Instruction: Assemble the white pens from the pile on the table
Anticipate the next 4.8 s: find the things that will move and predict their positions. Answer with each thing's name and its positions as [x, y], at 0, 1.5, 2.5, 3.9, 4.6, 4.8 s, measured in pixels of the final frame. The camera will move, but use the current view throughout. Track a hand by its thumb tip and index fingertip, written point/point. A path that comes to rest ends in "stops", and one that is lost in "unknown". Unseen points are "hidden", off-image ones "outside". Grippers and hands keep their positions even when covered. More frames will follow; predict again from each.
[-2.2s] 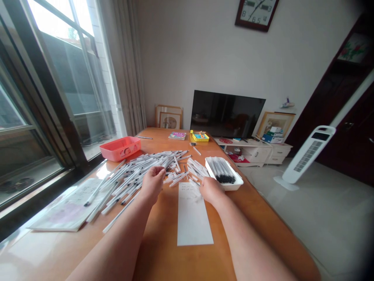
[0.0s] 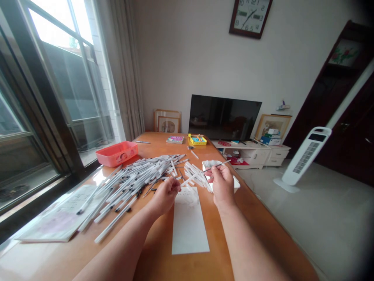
white pen barrel: [188, 180] [190, 182] hidden [176, 188] stops
left hand: [179, 189]/[180, 190] [180, 190]/[181, 191] [154, 191]/[156, 189] [171, 181]/[172, 179] [173, 182]/[174, 180] [174, 182]/[175, 181]
right hand: [214, 165]/[214, 168] [201, 173]/[201, 170] unknown

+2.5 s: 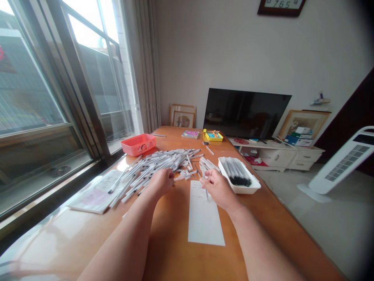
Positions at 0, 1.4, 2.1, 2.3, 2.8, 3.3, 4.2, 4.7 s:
left hand: [171, 181]/[173, 180] [189, 172]/[190, 171] [191, 174]/[191, 172] [192, 174]/[192, 173] [190, 169]/[190, 170] [190, 168]/[189, 166] [188, 167]/[188, 173] [189, 166]/[188, 172]

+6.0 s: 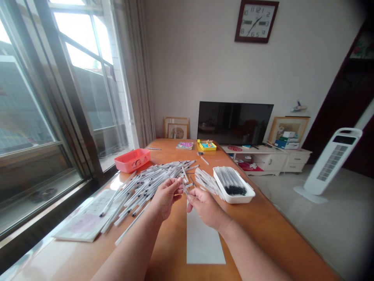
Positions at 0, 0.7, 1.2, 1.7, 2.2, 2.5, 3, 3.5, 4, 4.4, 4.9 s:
white pen barrel: [186, 190] [186, 192] [186, 192] [186, 193] [186, 193] [187, 193] [188, 194] [187, 193] [194, 205] [201, 201] [203, 197]
left hand: [182, 180]/[180, 185] [183, 181]/[185, 183] [183, 181]/[183, 185] [183, 180]/[182, 186] [182, 179]/[181, 184] [183, 180]/[184, 184] [183, 180]/[183, 184] [184, 180]/[183, 185] [184, 182]/[186, 185] [171, 174]/[173, 177] [168, 191]/[169, 189]
right hand: [189, 195]/[189, 205] [188, 196]/[189, 207] [188, 195]/[188, 206] [188, 197]/[188, 207] [188, 196]/[189, 208] [189, 196]/[189, 208] [188, 196]/[189, 204] [188, 196]/[189, 201] [190, 194]/[187, 202] [196, 187]/[193, 193] [200, 185]/[203, 190]

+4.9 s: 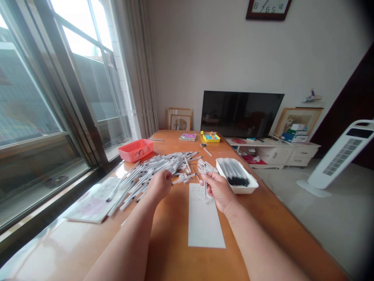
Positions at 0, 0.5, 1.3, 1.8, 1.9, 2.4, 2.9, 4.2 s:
white pen barrel: [205, 186] [206, 186] [206, 185] [207, 186] [207, 186] [206, 186] [206, 184] [200, 177]
left hand: [170, 180]/[172, 178] [164, 185]/[168, 185] [179, 182]/[183, 180] [187, 185]/[190, 183] [187, 185]/[190, 184] [188, 187]/[190, 186] [188, 185]/[188, 188] [194, 180]/[193, 186]

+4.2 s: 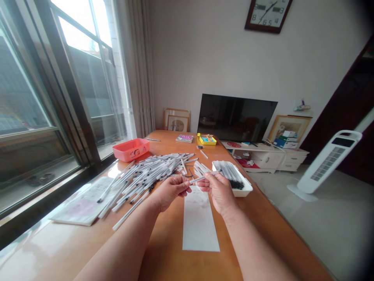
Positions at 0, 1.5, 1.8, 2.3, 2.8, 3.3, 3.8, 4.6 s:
white pen barrel: [198, 180] [196, 181] [196, 180] [196, 181] [194, 179] [194, 179] [198, 176] [238, 163]
left hand: [192, 182]/[189, 188] [191, 183]/[189, 190] [191, 182]/[189, 188] [189, 181]/[191, 181] [189, 184]/[189, 178] [188, 182]/[189, 183] [186, 177]/[186, 181] [178, 171]/[174, 175]
right hand: [205, 172]/[204, 175] [203, 173]/[202, 176] [203, 173]/[203, 176] [204, 174]/[203, 175] [206, 172]/[204, 175] [205, 173]/[204, 175] [205, 172]/[204, 173] [247, 171]/[247, 171]

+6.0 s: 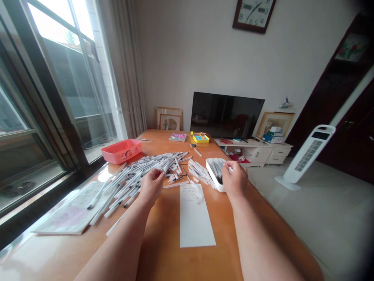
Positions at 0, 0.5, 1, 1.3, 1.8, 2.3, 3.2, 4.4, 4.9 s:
white pen barrel: [175, 185] [178, 184] [182, 177] [185, 173] [198, 170] [201, 169] [207, 171] [192, 174] [184, 181]
thin black ink refill: hidden hidden hidden hidden [180, 179] [180, 180] [189, 174] hidden hidden
left hand: [167, 173]/[165, 177] [171, 185]/[172, 185] [175, 182]/[175, 184] [183, 181]/[182, 184] [172, 181]/[173, 181] [170, 182]/[172, 185] [177, 178]/[178, 181] [177, 173]/[178, 174] [176, 172]/[177, 175]
right hand: [227, 167]/[226, 165] [204, 173]/[201, 174] [202, 175]/[199, 175] [195, 181]/[189, 171] [201, 174]/[197, 169] [204, 168]/[201, 168] [215, 164]/[213, 168] [202, 169]/[200, 170] [187, 187]/[182, 186]

